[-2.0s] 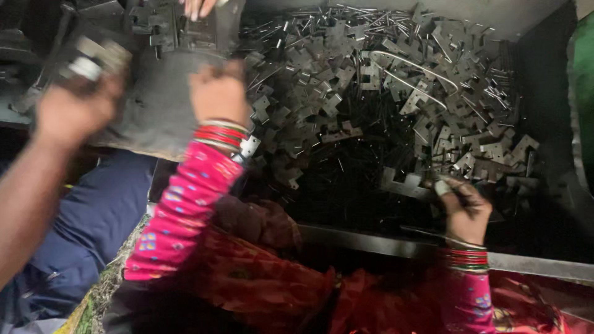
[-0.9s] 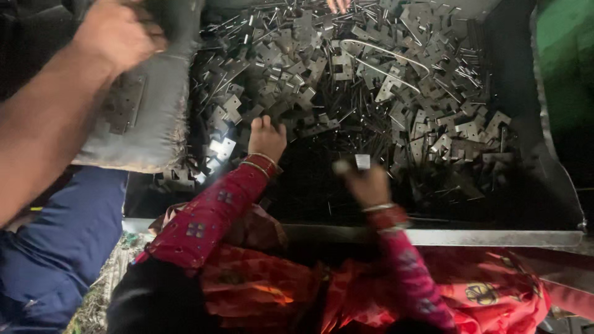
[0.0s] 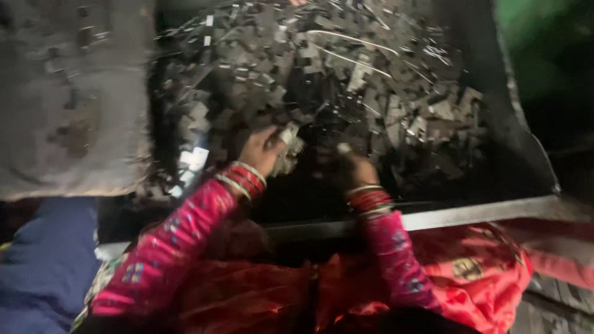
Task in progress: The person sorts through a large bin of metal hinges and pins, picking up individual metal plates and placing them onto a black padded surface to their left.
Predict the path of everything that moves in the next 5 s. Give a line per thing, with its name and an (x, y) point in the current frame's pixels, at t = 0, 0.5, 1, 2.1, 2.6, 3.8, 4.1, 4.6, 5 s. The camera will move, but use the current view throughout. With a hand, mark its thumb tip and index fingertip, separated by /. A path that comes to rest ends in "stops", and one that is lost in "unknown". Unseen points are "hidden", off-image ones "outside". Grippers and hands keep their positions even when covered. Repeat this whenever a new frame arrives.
notched steel hinge plate: (288, 148) (288, 122) (57, 95) hidden (67, 120) hidden hidden hidden hidden
notched steel hinge plate: hidden hidden hidden (415, 154) hidden (158, 87) (130, 96) (82, 112) (82, 112)
notched steel hinge plate: hidden hidden hidden hidden hidden hidden hidden (382, 142) (393, 152)
left hand: (287, 144)/(280, 131) (274, 137)/(275, 118) (60, 109)/(45, 98) (303, 120)/(301, 117) (304, 157)/(301, 150) (170, 104)/(156, 104) (104, 92)/(84, 98) (263, 149)/(261, 145) (284, 146)/(277, 140)
right hand: (346, 147)/(335, 148) (363, 151)/(378, 147) (370, 150)/(385, 144) (410, 153)/(402, 147) (335, 136)/(350, 131) (356, 160)/(373, 141) (370, 165)/(383, 151) (407, 146)/(410, 136) (385, 160)/(374, 151)

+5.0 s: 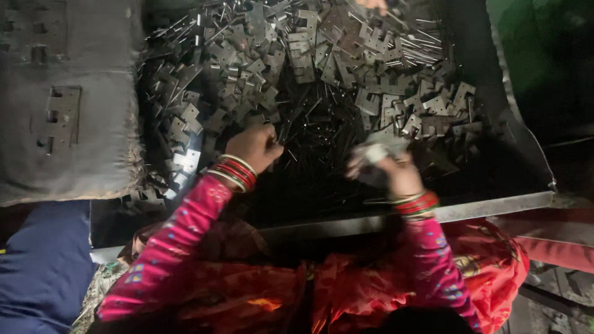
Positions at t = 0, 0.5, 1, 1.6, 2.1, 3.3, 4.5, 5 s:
notched steel hinge plate: (260, 125) (263, 128) (321, 166) outside outside outside outside hidden
notched steel hinge plate: (382, 151) (313, 183) hidden hidden hidden hidden hidden hidden
notched steel hinge plate: hidden hidden hidden hidden hidden (270, 133) (9, 142) (9, 142)
notched steel hinge plate: hidden hidden hidden hidden (371, 172) (386, 143) hidden hidden
left hand: (274, 148)/(266, 141) (266, 125)/(264, 108) (313, 173)/(308, 158) (13, 108)/(1, 112) (211, 126)/(205, 130) (275, 134)/(277, 127) (124, 122)/(116, 123) (238, 152)/(234, 146)
right hand: (375, 159)/(364, 150) (317, 191)/(315, 185) (336, 164)/(329, 175) (416, 180)/(416, 165) (383, 174)/(381, 165) (366, 155)/(361, 147) (376, 162)/(381, 152) (435, 144)/(404, 144)

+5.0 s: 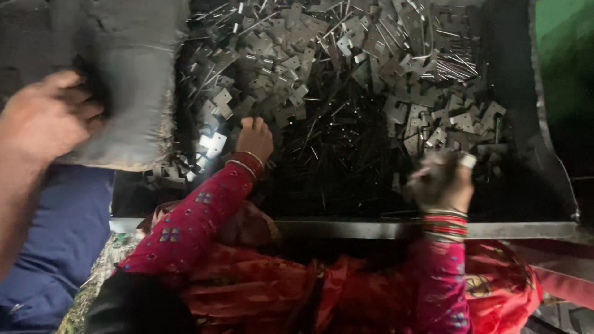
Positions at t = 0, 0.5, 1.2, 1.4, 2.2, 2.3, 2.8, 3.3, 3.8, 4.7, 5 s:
notched steel hinge plate: (438, 172) (317, 157) (339, 172) (313, 127) (114, 88) (114, 88) (114, 88) (114, 88) hidden hidden hidden
notched steel hinge plate: hidden hidden hidden hidden hidden hidden (277, 113) (299, 127) (353, 171) (180, 108) (112, 83)
notched steel hinge plate: hidden hidden hidden hidden hidden hidden (414, 150) (402, 151) hidden hidden hidden
notched steel hinge plate: hidden hidden hidden hidden hidden hidden hidden hidden hidden (422, 184) (475, 162)
left hand: (265, 141)/(262, 134) (318, 178)/(316, 154) (333, 183)/(328, 159) (293, 146)/(291, 125) (236, 112)/(225, 115) (255, 128)/(249, 131) (273, 136)/(269, 130) (290, 129)/(294, 117) (337, 191)/(336, 155) (155, 78)/(141, 78) (232, 99)/(222, 92)
right hand: (470, 160)/(437, 155) (326, 169)/(334, 157) (348, 165)/(335, 161) (351, 177)/(358, 156) (400, 179)/(418, 178) (399, 179)/(412, 177) (405, 158)/(395, 150) (385, 157)/(388, 149) (350, 161)/(337, 159) (422, 185)/(424, 176) (468, 171)/(478, 144)

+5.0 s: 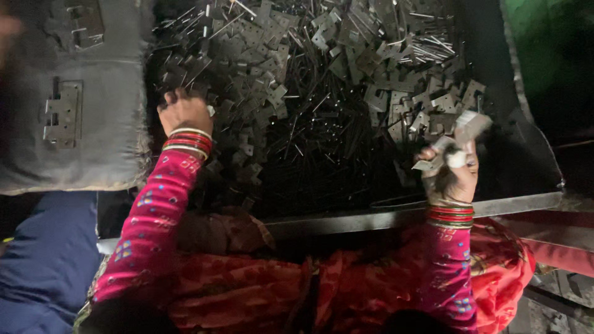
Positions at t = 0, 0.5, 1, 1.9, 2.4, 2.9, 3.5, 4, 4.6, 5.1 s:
notched steel hinge plate: hidden (259, 111) (242, 105) (166, 84) (115, 99) (61, 114) stops
notched steel hinge plate: (453, 144) (311, 145) (371, 129) hidden hidden hidden hidden hidden hidden hidden
notched steel hinge plate: hidden hidden hidden hidden hidden hidden (238, 112) (280, 133) (248, 104) (189, 106)
notched steel hinge plate: hidden hidden hidden hidden (441, 123) (394, 142) (333, 148) (392, 147) hidden hidden
left hand: (205, 108)/(194, 102) (240, 112)/(237, 103) (228, 90)/(236, 82) (163, 109)/(146, 98) (121, 92)/(98, 91) (241, 124)/(238, 112) (231, 91)/(234, 86) (276, 120)/(279, 110) (235, 129)/(226, 100) (99, 91)/(70, 85)
right hand: (447, 154)/(454, 126) (302, 157)/(316, 148) (361, 135)/(357, 128) (419, 143)/(444, 141) (426, 145)/(433, 140) (420, 121)/(396, 120) (325, 157)/(338, 148) (398, 130)/(390, 130) (390, 135)/(401, 126) (416, 125)/(434, 113)

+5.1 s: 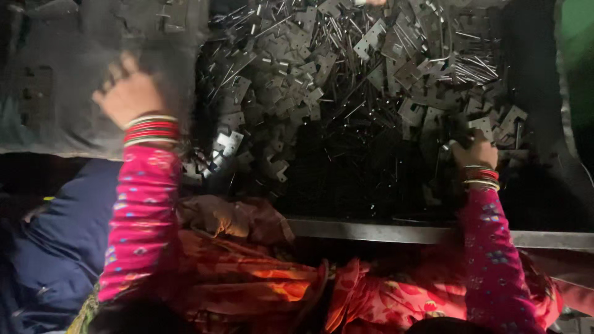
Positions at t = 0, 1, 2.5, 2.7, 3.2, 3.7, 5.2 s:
notched steel hinge plate: (236, 97) (132, 88) hidden hidden hidden hidden hidden
notched steel hinge plate: hidden hidden (329, 158) (341, 160) (338, 133) hidden (136, 92)
left hand: (155, 73)/(132, 64) (259, 110)/(256, 108) (338, 154)/(325, 129) (335, 169)/(330, 143) (315, 149)/(324, 120) (147, 81)/(133, 59) (260, 83)/(278, 94)
right hand: (452, 145)/(473, 135) (328, 149)/(337, 144) (371, 158)/(352, 156) (357, 166)/(348, 154) (451, 137)/(476, 135) (451, 140)/(470, 136) (361, 158)/(365, 148)

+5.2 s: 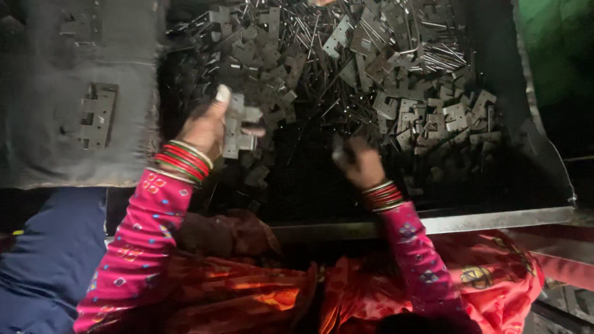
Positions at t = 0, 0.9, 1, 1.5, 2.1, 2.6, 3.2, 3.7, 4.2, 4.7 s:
notched steel hinge plate: (241, 125) (276, 151) (276, 152) (272, 149) (319, 151) (85, 88) (70, 120) hidden hidden hidden
notched steel hinge plate: (342, 148) (331, 160) (324, 170) (361, 160) hidden hidden hidden hidden hidden hidden
left hand: (227, 94)/(249, 103) (280, 151)/(275, 140) (279, 150)/(276, 141) (279, 136)/(275, 126) (314, 168)/(309, 148) (87, 97)/(90, 107) (196, 109)/(196, 91) (293, 186)/(295, 170) (316, 209)/(308, 200) (311, 205)/(309, 195)
right hand: (339, 158)/(342, 148) (334, 168)/(339, 160) (324, 177)/(330, 171) (354, 166)/(346, 165) (339, 182)/(325, 172) (311, 214)/(318, 190) (311, 208)/(319, 189) (349, 199)/(358, 185) (368, 201)/(382, 198) (390, 210)/(393, 198)

